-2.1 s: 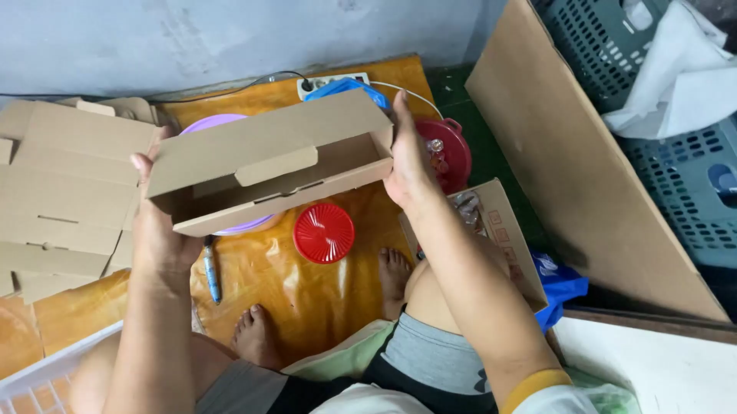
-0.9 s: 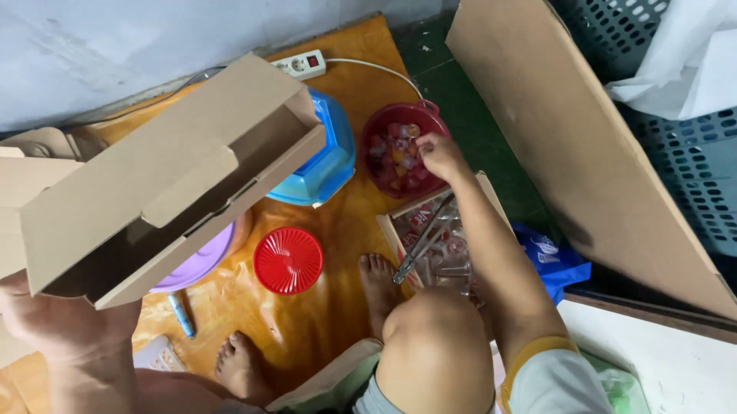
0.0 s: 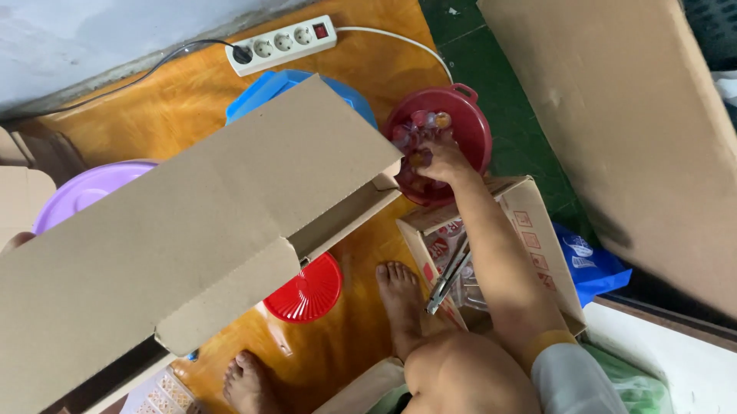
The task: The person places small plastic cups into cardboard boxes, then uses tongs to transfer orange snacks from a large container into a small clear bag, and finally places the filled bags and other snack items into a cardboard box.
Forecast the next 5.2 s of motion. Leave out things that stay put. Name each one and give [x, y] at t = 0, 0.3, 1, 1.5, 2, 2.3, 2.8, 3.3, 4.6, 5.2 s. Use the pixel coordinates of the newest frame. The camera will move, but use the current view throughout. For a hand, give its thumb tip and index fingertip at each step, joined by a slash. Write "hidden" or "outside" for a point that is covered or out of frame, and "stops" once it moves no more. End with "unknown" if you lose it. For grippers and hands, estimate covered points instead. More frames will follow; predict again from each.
brown cardboard box with lid: [184, 253] [186, 252] [197, 239] [214, 213] [229, 201] [245, 200] [251, 202] [259, 201] [247, 201] [253, 193]
handful of small jelly cups: [420, 158] [422, 158] [431, 161] [421, 174] [437, 138] [403, 166] [383, 171] [386, 172] hidden hidden
left hand: [242, 354]/[244, 362] [243, 357]/[244, 361] [247, 356]/[253, 358] [50, 314]/[69, 258] [100, 297]/[98, 239] [124, 290]/[120, 232] [133, 287]/[126, 235] [142, 285]/[139, 231] [116, 285]/[114, 230] [121, 253]/[115, 184]
right hand: [420, 173]/[421, 147] [418, 164]/[421, 152] [431, 167]/[423, 162] [430, 184]/[423, 168] [432, 146]/[438, 120] [403, 172]/[410, 134] [390, 180]/[371, 134] [406, 200]/[371, 138] [392, 153]/[399, 105] [374, 118]/[375, 101]

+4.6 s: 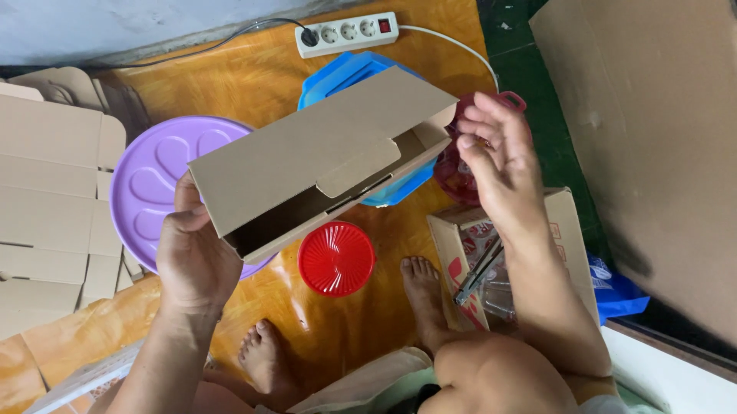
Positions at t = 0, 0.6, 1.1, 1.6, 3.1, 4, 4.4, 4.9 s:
brown cardboard box with lid: [322, 164] [335, 154] [331, 145] [358, 135] [342, 141] stops
handful of small jelly cups: hidden hidden [390, 112] [415, 99] [396, 99] stops
clear Vit water cup with red label: hidden hidden hidden hidden hidden [502, 271] [543, 285] [402, 338]
left hand: [201, 217]/[204, 169] [214, 187]/[212, 129] [214, 184]/[218, 125] [241, 181]/[233, 122] unknown
right hand: [462, 142]/[478, 98] [454, 106]/[455, 92] [462, 85]/[453, 101] [480, 81]/[487, 114] [490, 273]/[506, 246] [492, 292]/[494, 287] [532, 302]/[563, 278] [408, 357]/[383, 308]

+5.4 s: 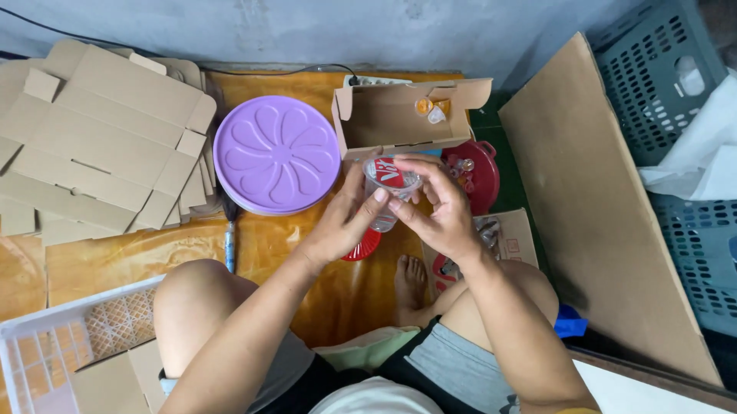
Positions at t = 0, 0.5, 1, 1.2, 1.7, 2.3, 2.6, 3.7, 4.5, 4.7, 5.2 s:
clear Vit water cup with red label: [389, 190] [375, 178] [375, 178] [375, 178] [374, 178] [376, 178] [376, 178] [376, 177] [377, 178] stops
left hand: [386, 192]/[387, 155] [373, 175]/[367, 135] [369, 184]/[364, 141] [366, 185]/[362, 139] [376, 183]/[367, 137] [371, 181]/[369, 139] [375, 181]/[369, 136] [362, 175]/[367, 142] [367, 177]/[368, 143] [366, 178]/[368, 143] [370, 172]/[367, 136]
right hand: [388, 202]/[395, 160] [404, 177]/[388, 143] [390, 183]/[378, 149] [390, 185]/[380, 148] [384, 189]/[375, 151] [392, 186]/[386, 151] [391, 190]/[384, 151] [398, 183]/[385, 149] [397, 186]/[385, 151] [394, 188]/[391, 149] [395, 179]/[399, 148]

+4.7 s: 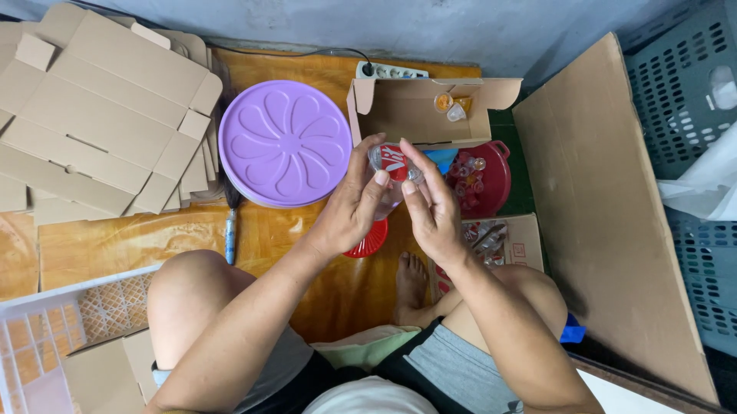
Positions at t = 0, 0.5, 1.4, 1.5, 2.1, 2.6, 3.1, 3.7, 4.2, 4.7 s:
left hand: [379, 176]/[383, 138] [384, 171]/[383, 131] [384, 167]/[389, 140] [384, 168]/[388, 141] [382, 166]/[388, 144] [383, 168]/[388, 145] [383, 168]/[387, 146] [386, 167]/[389, 148] [384, 165]/[392, 154] [384, 167]/[385, 146]
right hand: [407, 187]/[407, 146] [409, 179]/[415, 145] [410, 176]/[417, 153] [412, 175]/[419, 155] [410, 172]/[414, 157] [411, 174]/[424, 161] [412, 172]/[417, 164] [410, 172]/[415, 164] [409, 171]/[413, 164] [409, 171]/[413, 157]

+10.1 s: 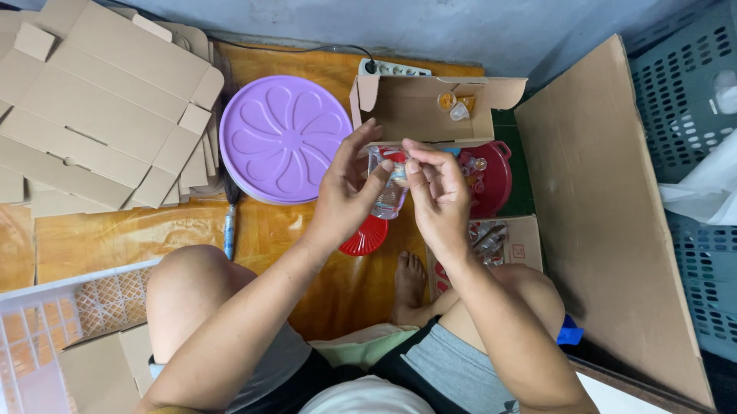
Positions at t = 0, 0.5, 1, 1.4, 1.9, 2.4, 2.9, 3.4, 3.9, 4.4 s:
clear Vit water cup with red label: [388, 181] [383, 165] [382, 168] [387, 164] [391, 158] [403, 143] [403, 140] [407, 143] [408, 139] [414, 149]
left hand: [388, 168]/[378, 126] [378, 157]/[373, 134] [371, 153]/[359, 136] [376, 156]/[364, 135] [387, 149]/[373, 133] [414, 135]/[379, 121] [421, 142]/[380, 109] [428, 141]/[399, 103] [410, 121]/[402, 105] [414, 128]/[394, 113]
right hand: [409, 164]/[409, 153] [379, 190]/[401, 147] [381, 189]/[406, 146] [383, 187]/[409, 143] [386, 178]/[402, 144] [399, 165]/[419, 144] [399, 170]/[420, 142] [404, 168]/[427, 134] [400, 168]/[421, 135] [410, 166]/[423, 128]

